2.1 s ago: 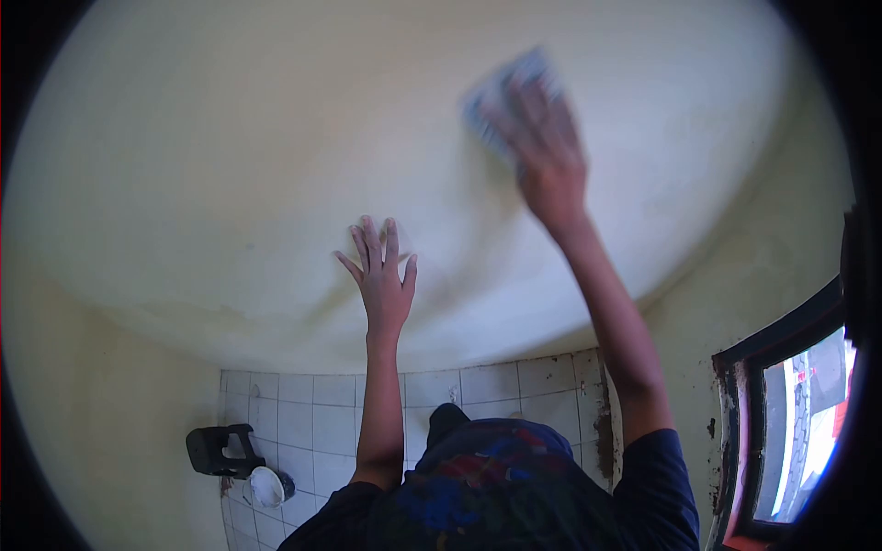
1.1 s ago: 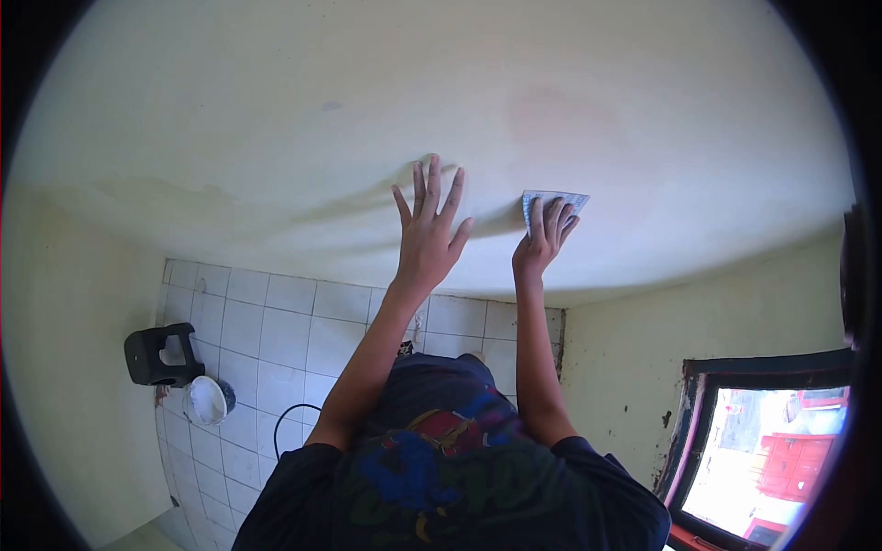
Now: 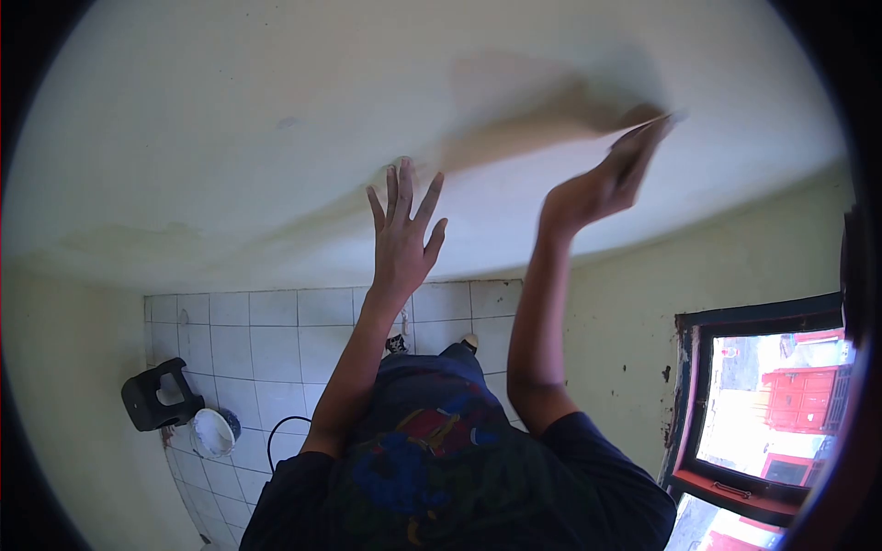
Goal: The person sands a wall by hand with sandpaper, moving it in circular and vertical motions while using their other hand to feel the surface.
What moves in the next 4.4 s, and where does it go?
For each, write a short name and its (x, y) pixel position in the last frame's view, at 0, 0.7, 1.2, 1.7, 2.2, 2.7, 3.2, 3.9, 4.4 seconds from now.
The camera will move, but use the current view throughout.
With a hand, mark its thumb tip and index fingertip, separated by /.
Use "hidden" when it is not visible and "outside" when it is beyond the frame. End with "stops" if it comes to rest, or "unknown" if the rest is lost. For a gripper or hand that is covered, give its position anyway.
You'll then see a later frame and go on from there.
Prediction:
folded sandpaper sheet: (645, 131) (504, 238) (717, 179) (599, 168) (642, 160) (680, 143) (735, 122) (768, 122) (801, 159)
left hand: (443, 221)/(442, 173) (441, 232)/(430, 199) (498, 269)/(512, 235) (558, 215)/(575, 173) (632, 180)/(627, 124) (597, 185)/(584, 135) (648, 163)/(648, 107) (664, 155)/(664, 92) (658, 150)/(668, 93)
right hand: (636, 142)/(664, 116) (503, 255)/(506, 237) (710, 193)/(722, 170) (580, 182)/(579, 158) (617, 164)/(638, 137) (660, 147)/(679, 122) (710, 124)/(740, 101) (748, 127)/(768, 111) (784, 156)/(804, 150)

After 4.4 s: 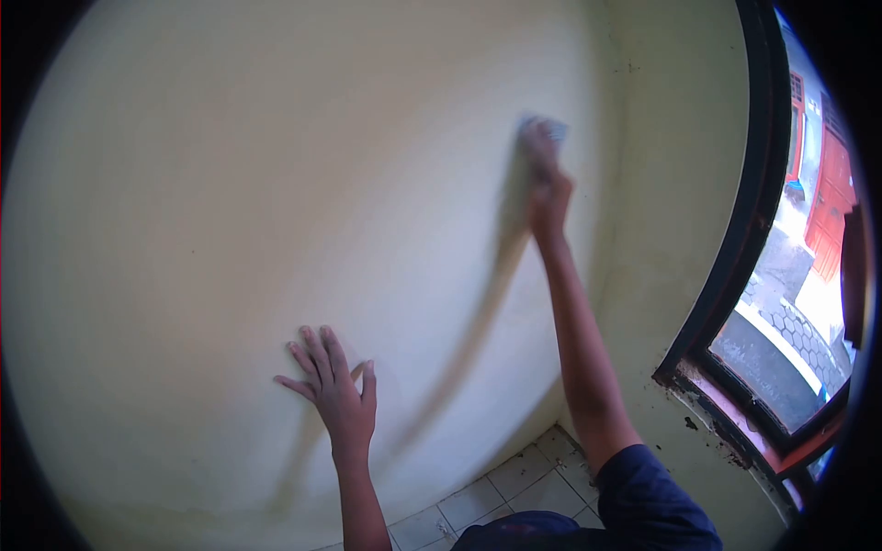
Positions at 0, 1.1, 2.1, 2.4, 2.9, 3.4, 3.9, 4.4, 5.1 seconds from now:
folded sandpaper sheet: (540, 143) (509, 188) (492, 273) (553, 140) (523, 193) (533, 205) (573, 167) (535, 186) (497, 232)
left hand: (370, 364)/(320, 330) (397, 366)/(337, 323) (470, 323)/(398, 285) (469, 324)/(398, 288) (478, 313)/(408, 278) (487, 310)/(426, 267) (489, 309)/(432, 269) (484, 309)/(434, 268) (481, 317)/(437, 277)
right hand: (524, 173)/(529, 131) (498, 224)/(494, 181) (497, 297)/(477, 282) (543, 171)/(545, 128) (529, 219)/(512, 190) (546, 226)/(527, 211) (583, 191)/(568, 162) (555, 205)/(532, 190) (529, 231)/(517, 202)

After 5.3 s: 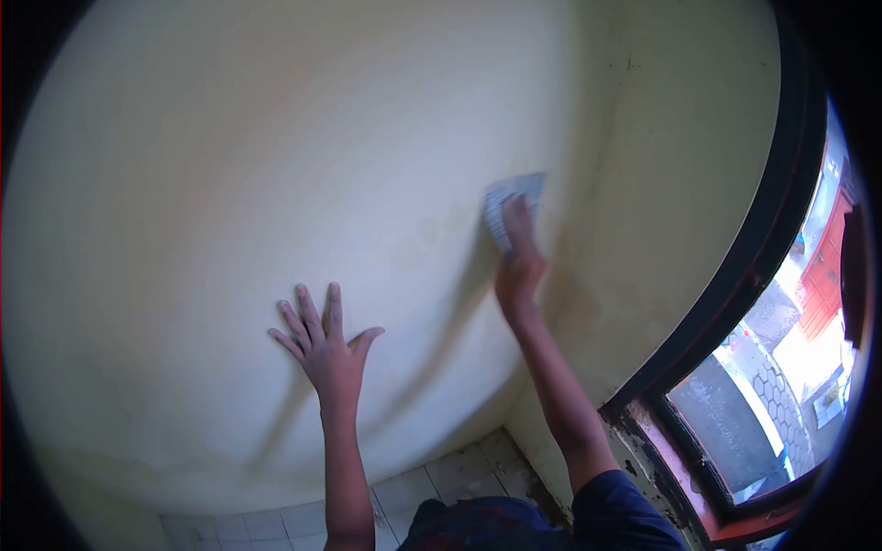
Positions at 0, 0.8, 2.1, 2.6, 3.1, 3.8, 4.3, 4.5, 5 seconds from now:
folded sandpaper sheet: (514, 209) (435, 292) (390, 357) (372, 383) (433, 368) (449, 396) (460, 422) (453, 422) (476, 353)
left hand: (378, 331)/(329, 283) (332, 384)/(297, 347) (273, 425)/(251, 397) (287, 423)/(252, 395) (298, 420)/(253, 398) (414, 410)/(410, 383) (432, 421)/(434, 417) (415, 414)/(420, 412) (367, 373)/(380, 359)
right hand: (462, 269)/(452, 240) (440, 307)/(431, 284) (394, 369)/(378, 347) (385, 399)/(364, 373) (431, 392)/(431, 356) (455, 403)/(457, 388) (463, 423)/(464, 412) (458, 422)/(456, 414) (477, 366)/(487, 338)

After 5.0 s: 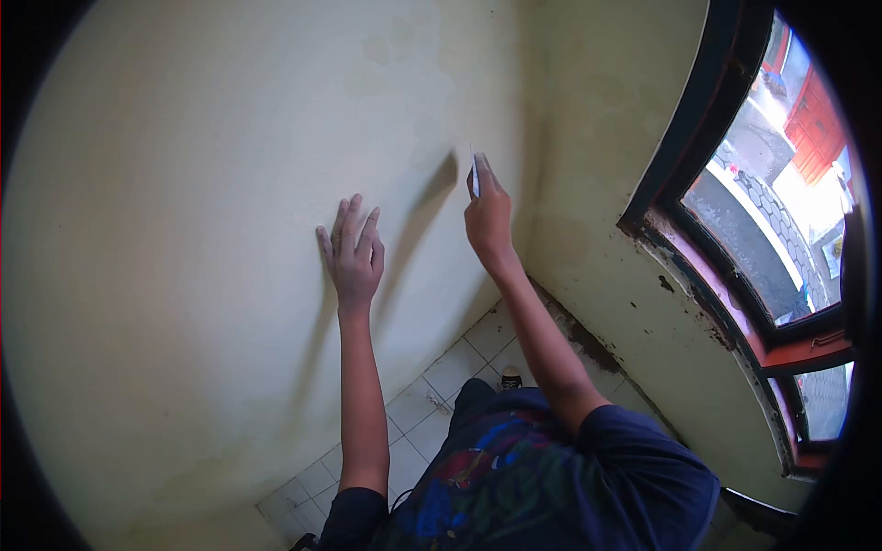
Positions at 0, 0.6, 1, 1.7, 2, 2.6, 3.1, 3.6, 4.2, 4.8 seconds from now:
folded sandpaper sheet: (475, 175) (459, 179) (470, 215) (471, 193) (461, 183) (473, 213) (476, 210) (471, 197) (463, 169) (474, 186)
left hand: (369, 234)/(377, 212) (370, 232)/(377, 232) stops
right hand: (480, 189)/(481, 156) (470, 200)/(466, 163) (475, 219)/(473, 196) (477, 215)/(473, 182) (469, 206)/(465, 160) (476, 230)/(478, 192) (474, 230)/(479, 188) (473, 220)/(476, 175) (461, 201)/(466, 153) (471, 204)/(481, 164)

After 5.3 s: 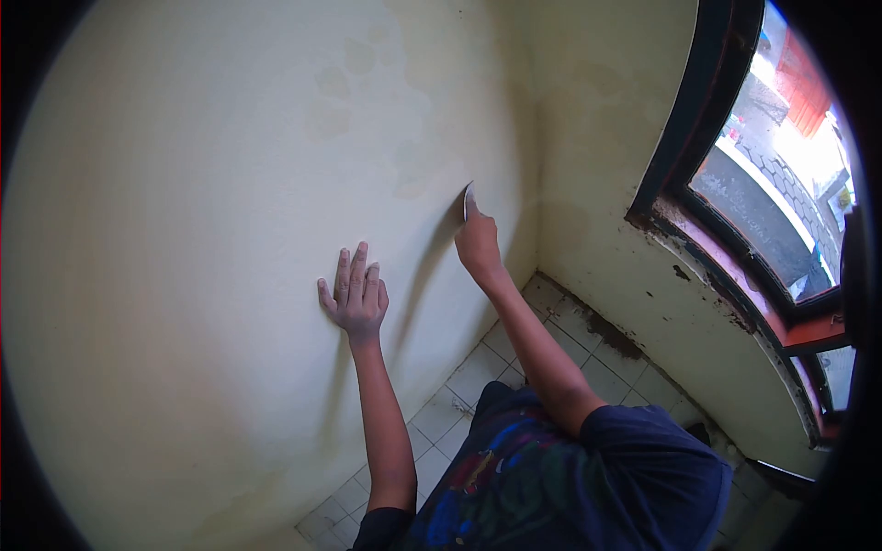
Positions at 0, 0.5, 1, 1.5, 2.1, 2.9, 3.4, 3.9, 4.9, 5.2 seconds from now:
folded sandpaper sheet: (469, 202) (463, 209) (454, 220) (439, 223) (437, 188) (474, 222) (470, 223) (459, 227) (440, 210) (464, 228)
right hand: (471, 235)/(472, 195) (466, 247)/(465, 204) (458, 252)/(454, 206) (443, 248)/(436, 198) (440, 224)/(432, 167) (466, 243)/(473, 200) (467, 245)/(467, 205) (458, 253)/(453, 208) (451, 243)/(439, 192) (468, 256)/(463, 212)

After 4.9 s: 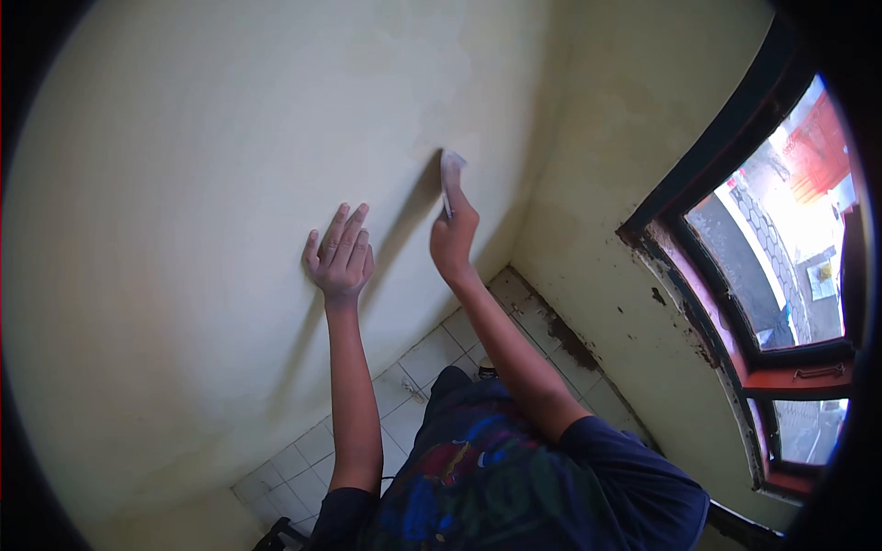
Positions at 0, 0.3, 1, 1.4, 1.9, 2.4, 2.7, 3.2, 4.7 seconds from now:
folded sandpaper sheet: (449, 180) (463, 205) (460, 179) (456, 181) (458, 171) (467, 170) (474, 211) (472, 206) (477, 221)
left hand: (355, 231)/(366, 239) (357, 234)/(366, 241) (352, 232)/(363, 234) (351, 232)/(368, 220) (354, 231)/(373, 210) (361, 229)/(376, 206) (364, 229)/(380, 207) (371, 229)/(385, 209) (385, 214)/(402, 195)
right hand: (452, 217)/(453, 162) (461, 235)/(467, 189) (460, 210)/(466, 167) (455, 203)/(464, 165) (455, 198)/(463, 155) (468, 198)/(477, 150) (471, 237)/(479, 197) (470, 236)/(476, 196) (468, 236)/(486, 207)

